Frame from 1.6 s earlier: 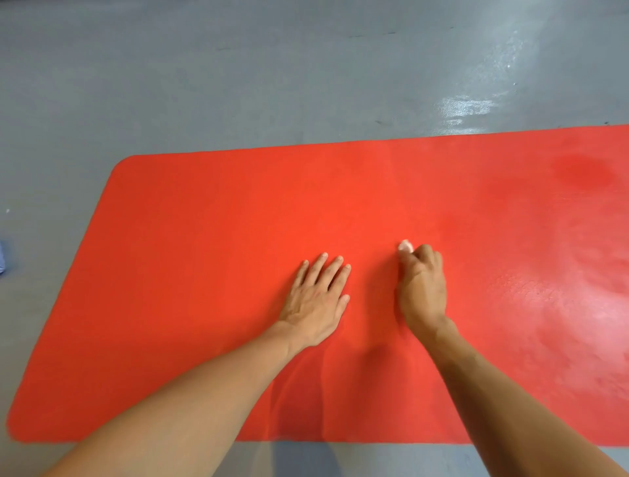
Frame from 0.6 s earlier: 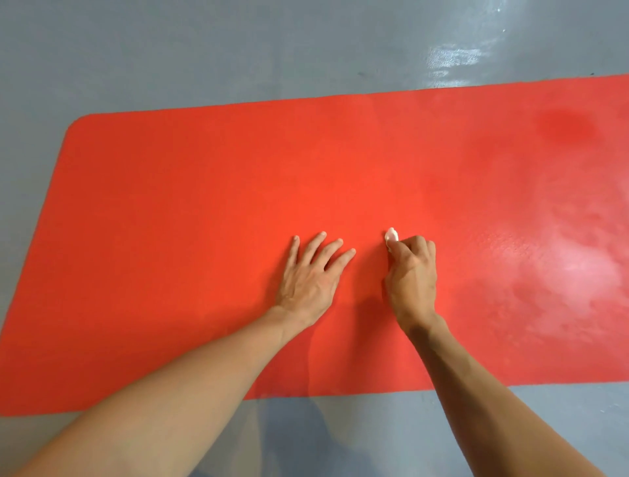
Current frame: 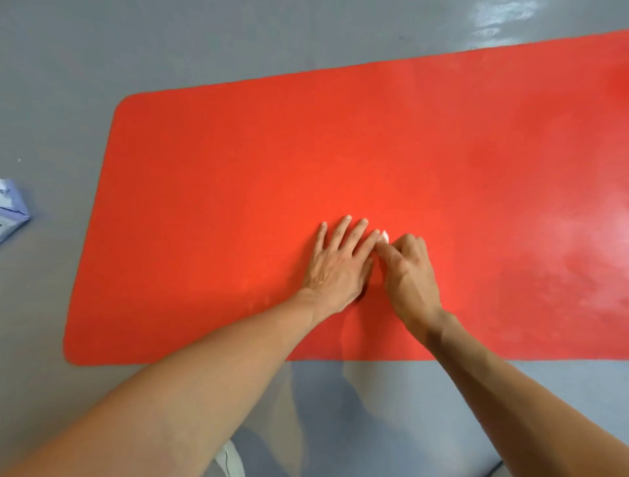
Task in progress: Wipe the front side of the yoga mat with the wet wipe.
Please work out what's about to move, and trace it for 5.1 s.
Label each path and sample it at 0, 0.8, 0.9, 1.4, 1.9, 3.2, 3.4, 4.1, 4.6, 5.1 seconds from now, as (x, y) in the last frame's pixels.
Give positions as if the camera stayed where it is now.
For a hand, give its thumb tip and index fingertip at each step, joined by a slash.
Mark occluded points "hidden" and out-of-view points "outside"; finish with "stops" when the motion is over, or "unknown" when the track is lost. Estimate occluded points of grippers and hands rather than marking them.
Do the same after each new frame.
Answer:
crumpled white wet wipe: (384, 237) (436, 215) (424, 223) (442, 228) (426, 229) (381, 295) (444, 286) (377, 319) (465, 304) (506, 313)
left hand: (368, 258)/(372, 232) (367, 260)/(368, 233) (366, 261)/(369, 234) (373, 274)/(382, 244) (372, 268)/(382, 243) (355, 302)/(356, 274) (354, 304)/(355, 276) (334, 314)/(338, 287) (365, 310)/(370, 284) (422, 317)/(434, 291)
right hand: (385, 249)/(382, 248) (440, 225)/(438, 213) (425, 239)/(423, 222) (445, 245)/(441, 228) (434, 246)/(425, 226) (389, 310)/(383, 303) (450, 308)/(445, 287) (387, 343)/(379, 317) (470, 340)/(468, 303) (507, 345)/(513, 311)

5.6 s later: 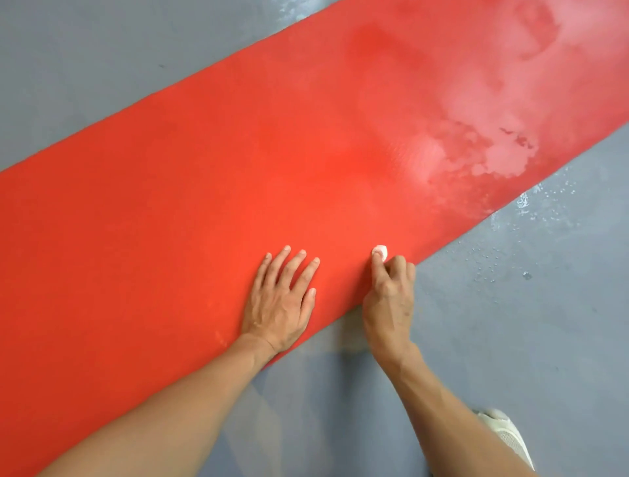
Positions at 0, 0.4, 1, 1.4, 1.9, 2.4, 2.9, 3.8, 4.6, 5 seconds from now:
crumpled white wet wipe: (380, 252) (421, 233) (352, 227) (346, 214) (264, 293) (258, 220) (175, 375) (331, 235) (326, 184) (320, 165)
left hand: (309, 287)/(312, 257) (308, 287)/(312, 256) (299, 268)/(292, 238) (294, 266)/(289, 239) (243, 311)/(229, 280) (220, 352)/(181, 326) (191, 391)/(146, 364) (288, 289)/(273, 259) (264, 229)/(245, 206) (263, 229)/(246, 206)
right hand: (388, 280)/(385, 251) (430, 262)/(427, 233) (364, 255)/(356, 227) (355, 239)/(346, 212) (284, 308)/(266, 286) (274, 240)/(256, 219) (181, 361)/(173, 368) (344, 258)/(336, 230) (327, 188)/(325, 189) (324, 176)/(317, 166)

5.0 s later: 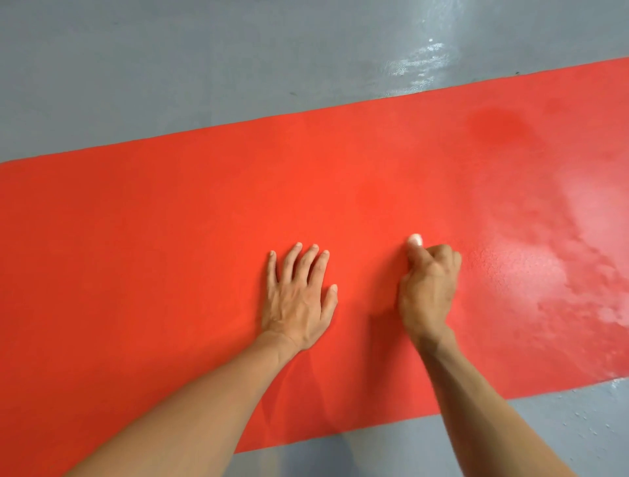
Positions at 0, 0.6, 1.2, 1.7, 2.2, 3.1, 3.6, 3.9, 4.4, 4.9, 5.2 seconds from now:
crumpled white wet wipe: (416, 240) (348, 259) (348, 227) (338, 229) (347, 231) (334, 207) (345, 193) (379, 184) (372, 161) (374, 165) (341, 152)
left hand: (331, 285)/(321, 252) (325, 269)/(321, 249) (325, 253)/(316, 223) (327, 252)/(317, 224) (326, 249)/(316, 225) (323, 227)/(315, 198) (323, 225)/(314, 198) (320, 209)/(313, 193) (321, 209)/(305, 179) (321, 178)/(309, 167) (319, 175)/(309, 153)
right hand: (416, 254)/(411, 239) (352, 275)/(350, 254) (352, 235)/(350, 226) (344, 251)/(339, 226) (358, 239)/(347, 225) (339, 224)/(335, 206) (350, 210)/(348, 191) (380, 191)/(375, 188) (383, 173)/(377, 163) (386, 186)/(376, 166) (349, 163)/(342, 160)

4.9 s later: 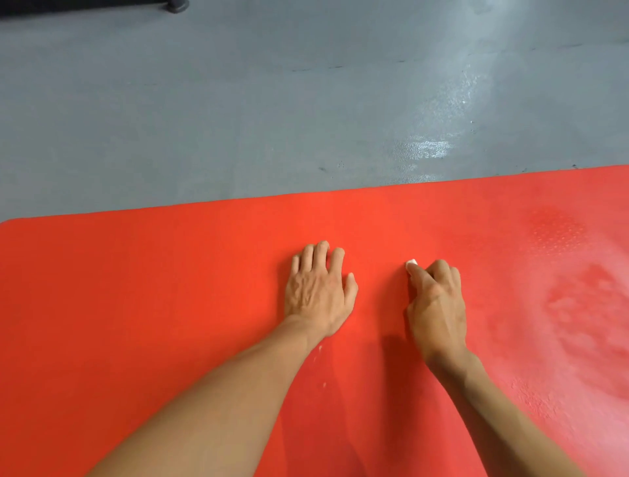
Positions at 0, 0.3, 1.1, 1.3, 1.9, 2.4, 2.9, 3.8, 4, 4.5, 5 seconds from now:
crumpled white wet wipe: (412, 264) (374, 244) (350, 220) (381, 198) (337, 211) (416, 236) (450, 369) outside outside outside outside
left hand: (349, 275)/(335, 256) (346, 270)/(335, 240) (346, 269)/(334, 238) (345, 268)/(333, 239) (345, 268)/(332, 238) (347, 269)/(333, 237) (355, 279)/(342, 253) outside/(507, 476) outside/(510, 476) outside/(507, 475) outside/(505, 457)
right hand: (425, 291)/(414, 265) (382, 259)/(374, 253) (360, 234)/(353, 221) (388, 215)/(382, 204) (347, 224)/(342, 215) (428, 255)/(417, 236) (479, 422)/(453, 367) outside outside outside outside

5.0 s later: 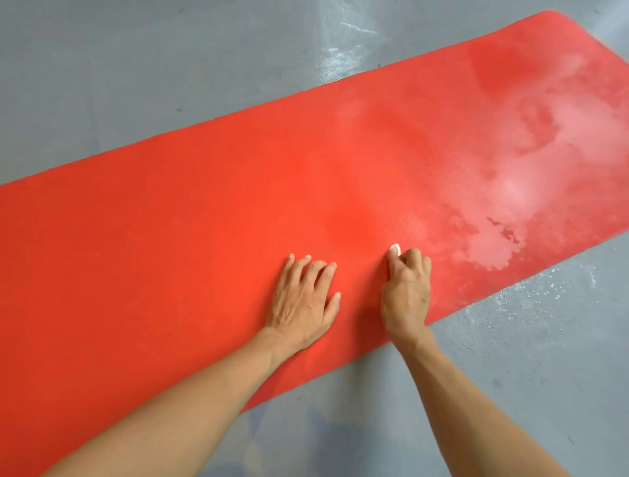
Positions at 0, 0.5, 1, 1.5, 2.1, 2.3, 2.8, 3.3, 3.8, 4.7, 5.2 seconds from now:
crumpled white wet wipe: (396, 250) (337, 251) (337, 234) (366, 194) (313, 218) (363, 186) (351, 181) (304, 185) (303, 180) (318, 152) (326, 131)
left hand: (335, 293)/(329, 264) (324, 274)/(313, 241) (318, 259)/(313, 240) (299, 237)/(289, 210) (299, 238)/(289, 211) (299, 237)/(289, 211) (290, 208)/(282, 192) (291, 205)/(278, 183) (284, 197)/(278, 182) (275, 168)/(268, 159) (270, 167)/(260, 148)
right hand: (400, 274)/(395, 252) (345, 270)/(343, 250) (346, 249)/(342, 231) (374, 212)/(370, 195) (317, 230)/(316, 217) (371, 200)/(366, 187) (352, 190)/(352, 183) (310, 195)/(306, 188) (312, 192)/(307, 179) (321, 158)/(320, 158) (333, 138)/(330, 138)

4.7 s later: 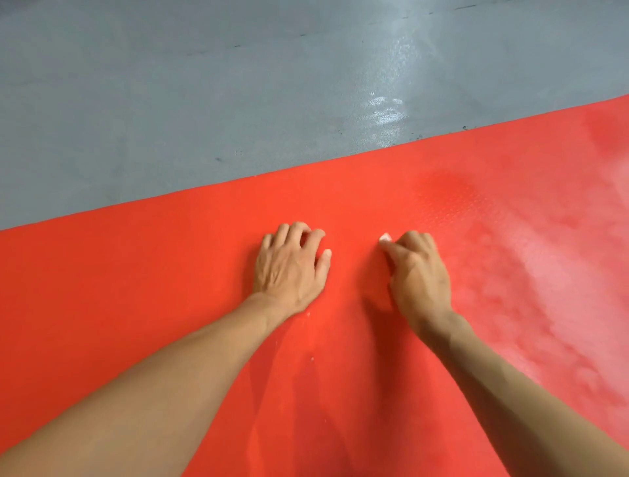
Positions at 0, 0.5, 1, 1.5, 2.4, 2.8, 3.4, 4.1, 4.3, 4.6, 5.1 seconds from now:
crumpled white wet wipe: (385, 238) (396, 208) (333, 218) (316, 228) (358, 172) (354, 170) (318, 181) (291, 171) (326, 152) (347, 155) (345, 225)
left hand: (327, 254)/(318, 237) (319, 250)/(308, 221) (316, 250)/(305, 221) (312, 238)/(307, 225) (311, 225)/(299, 200) (313, 226)/(300, 200) (312, 227)/(298, 200) (312, 227)/(299, 202) (311, 227)/(299, 201) (311, 227)/(298, 200) (320, 228)/(304, 204)
right hand: (389, 249)/(385, 244) (405, 220)/(399, 217) (335, 225)/(334, 229) (321, 236)/(314, 235) (366, 180)/(359, 175) (358, 176)/(356, 175) (323, 182)/(323, 187) (294, 173)/(293, 181) (329, 154)/(328, 163) (347, 157)/(344, 168) (346, 229)/(343, 240)

